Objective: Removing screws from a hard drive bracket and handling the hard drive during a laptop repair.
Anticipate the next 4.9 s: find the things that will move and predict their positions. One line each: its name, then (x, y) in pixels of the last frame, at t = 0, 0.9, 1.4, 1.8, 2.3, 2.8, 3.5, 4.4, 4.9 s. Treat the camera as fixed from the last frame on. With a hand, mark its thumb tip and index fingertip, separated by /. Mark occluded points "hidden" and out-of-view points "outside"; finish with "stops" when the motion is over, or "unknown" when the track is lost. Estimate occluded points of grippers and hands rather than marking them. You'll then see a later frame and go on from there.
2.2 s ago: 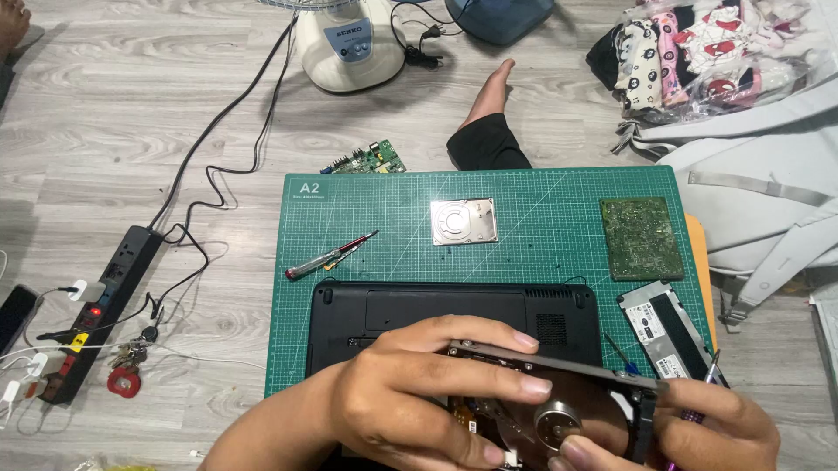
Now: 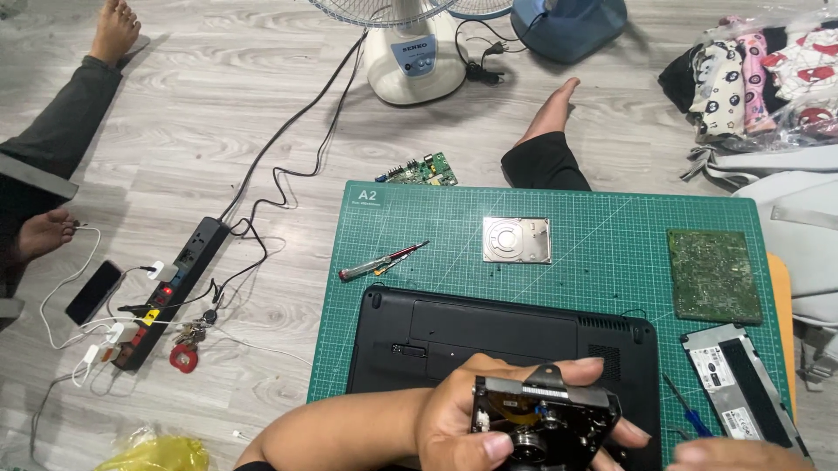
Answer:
opened hard drive with bracket: (542, 429) (574, 446) (574, 431) (573, 427) (547, 360) (536, 335) (534, 323) (522, 310) (519, 317)
purple precision screwdriver: hidden hidden hidden hidden (600, 439) (592, 411) (585, 395) (589, 386) (586, 377)
left hand: (504, 443)/(591, 365) outside/(618, 375) (559, 461)/(603, 339) (555, 454)/(602, 336) (538, 392)/(558, 280) (528, 372)/(549, 260) (526, 360)/(543, 248) (522, 351)/(525, 254) (512, 355)/(531, 258)

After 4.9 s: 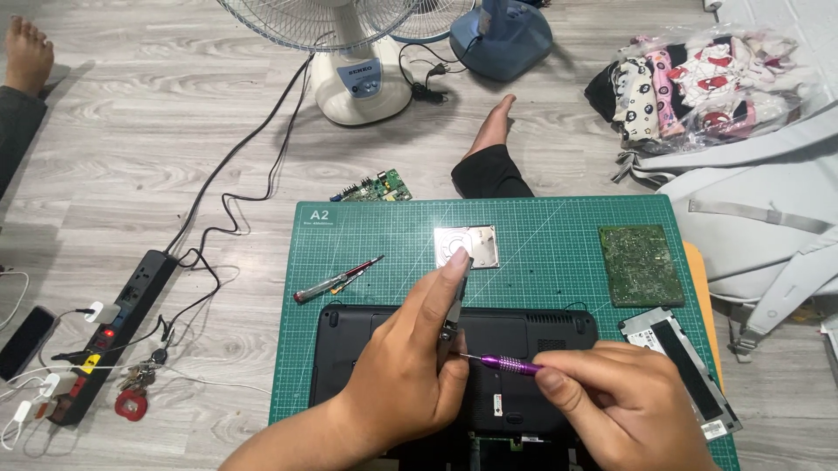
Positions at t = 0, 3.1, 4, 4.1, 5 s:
opened hard drive with bracket: (452, 314) (442, 312) (483, 324) (483, 325) (478, 339)
purple precision screwdriver: (521, 366) (689, 469) (582, 364) (584, 370) (570, 403)
left hand: (450, 352)/(456, 258) (426, 291)/(454, 260) (448, 333)/(478, 283) (448, 336)/(478, 297) (440, 338)/(474, 290)
right hand: (541, 378)/(536, 373) outside (516, 350)/(506, 297) (515, 355)/(509, 300) (507, 380)/(495, 334)

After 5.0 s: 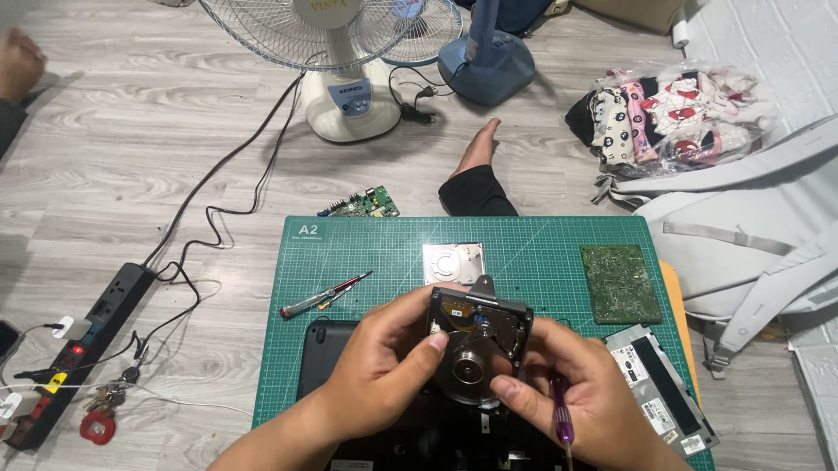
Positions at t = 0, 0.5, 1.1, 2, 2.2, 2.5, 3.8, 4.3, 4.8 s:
opened hard drive with bracket: (475, 349) (478, 353) (475, 354) (476, 353) (481, 354) (485, 356) (482, 362) (480, 361) (468, 310)
purple precision screwdriver: (562, 412) (562, 408) (555, 394) (553, 394) (557, 405) (561, 385) (570, 401) (571, 403) (656, 317)
left hand: (441, 347)/(473, 301) (443, 353)/(475, 307) (443, 356)/(478, 315) (444, 355)/(480, 313) (451, 357)/(484, 312) (454, 362)/(483, 312) (462, 376)/(491, 319) (460, 372)/(488, 318) (451, 306)/(465, 274)
right hand: (501, 390)/(490, 346) (503, 385)/(489, 351) (499, 377)/(482, 339) (496, 380)/(486, 344) (498, 392)/(490, 337) (508, 360)/(494, 341) (508, 376)/(491, 353) (508, 380)/(491, 351) (608, 350)/(609, 288)

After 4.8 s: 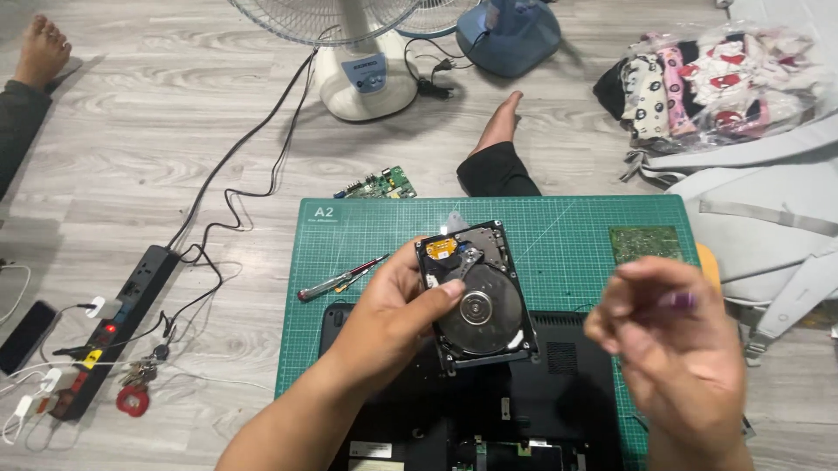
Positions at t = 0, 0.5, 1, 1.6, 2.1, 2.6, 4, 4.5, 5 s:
opened hard drive with bracket: (474, 294) (470, 296) (455, 346) (483, 374) (487, 373) (484, 367) (480, 361) (480, 361) (473, 350)
purple precision screwdriver: (678, 302) (703, 281) (713, 348) (580, 411) (559, 414) (556, 410) (554, 400) (556, 399) (551, 408)
left hand: (456, 291)/(470, 257) (452, 292)/(466, 258) (469, 352)/(465, 249) (491, 387)/(519, 321) (497, 384)/(526, 325) (494, 376)/(516, 318) (493, 366)/(512, 314) (493, 368)/(512, 315) (492, 360)/(508, 312)
right hand: (624, 337)/(626, 271) (698, 324)/(705, 311) (716, 363)/(660, 366) outside/(636, 443) (596, 434)/(556, 421) (587, 429)/(544, 437) (570, 435)/(581, 417) (574, 434)/(584, 415) (562, 452)/(572, 423)

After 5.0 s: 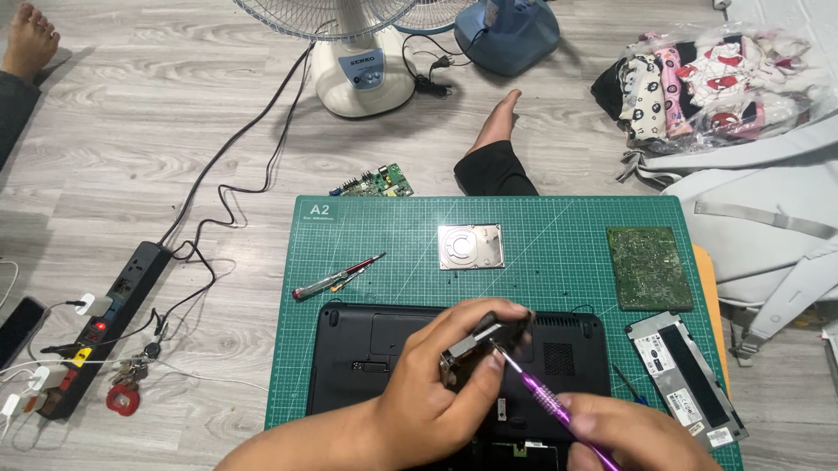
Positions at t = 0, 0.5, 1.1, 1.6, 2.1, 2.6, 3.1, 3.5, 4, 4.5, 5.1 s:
opened hard drive with bracket: (482, 351) (455, 338) (441, 313) (464, 301) (466, 306) (459, 333) (466, 324) (462, 332) (461, 351) (456, 358) (456, 365)
purple precision screwdriver: (558, 409) (548, 382) (524, 344) (538, 314) (537, 324) (547, 354) (558, 355) (546, 356) (545, 383) (544, 391) (545, 393)
left hand: (501, 361)/(518, 312) (473, 343)/(485, 289) (455, 320)/(467, 263) (475, 318)/(480, 264) (480, 324)/(489, 267) (480, 342)/(493, 284) (482, 342)/(496, 281) (489, 343)/(495, 285) (489, 365)/(492, 303) (482, 374)/(485, 310) (485, 374)/(486, 313)
right hand: (568, 454)/(579, 425) (563, 401)/(562, 377) (538, 362)/(542, 338) (546, 335)/(517, 312) (566, 336)/(564, 332) (550, 372)/(554, 338) (580, 380)/(550, 357) (564, 369)/(565, 347) (539, 394)/(561, 361) (560, 401)/(552, 377) (568, 424)/(559, 408)

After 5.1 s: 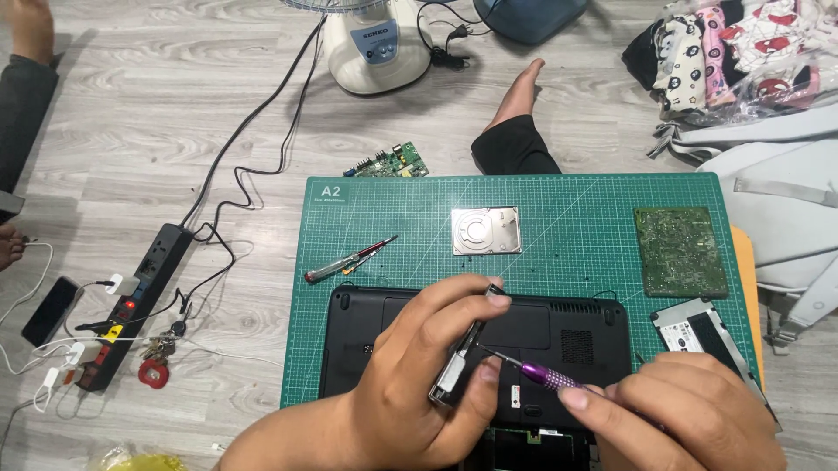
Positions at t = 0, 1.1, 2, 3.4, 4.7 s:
opened hard drive with bracket: (461, 356) (498, 315) (489, 344) (503, 318) (493, 353)
purple precision screwdriver: (559, 382) (576, 327) (582, 364) (590, 322) (598, 380)
left hand: (493, 365)/(493, 302) (495, 348)/(528, 272) (493, 375)/(519, 288) (511, 353)/(529, 272) (502, 392)/(527, 300)
right hand: (584, 414)/(574, 398) (613, 367)/(590, 344) (618, 375)/(603, 354) (619, 338)/(596, 322) (625, 426)/(602, 425)

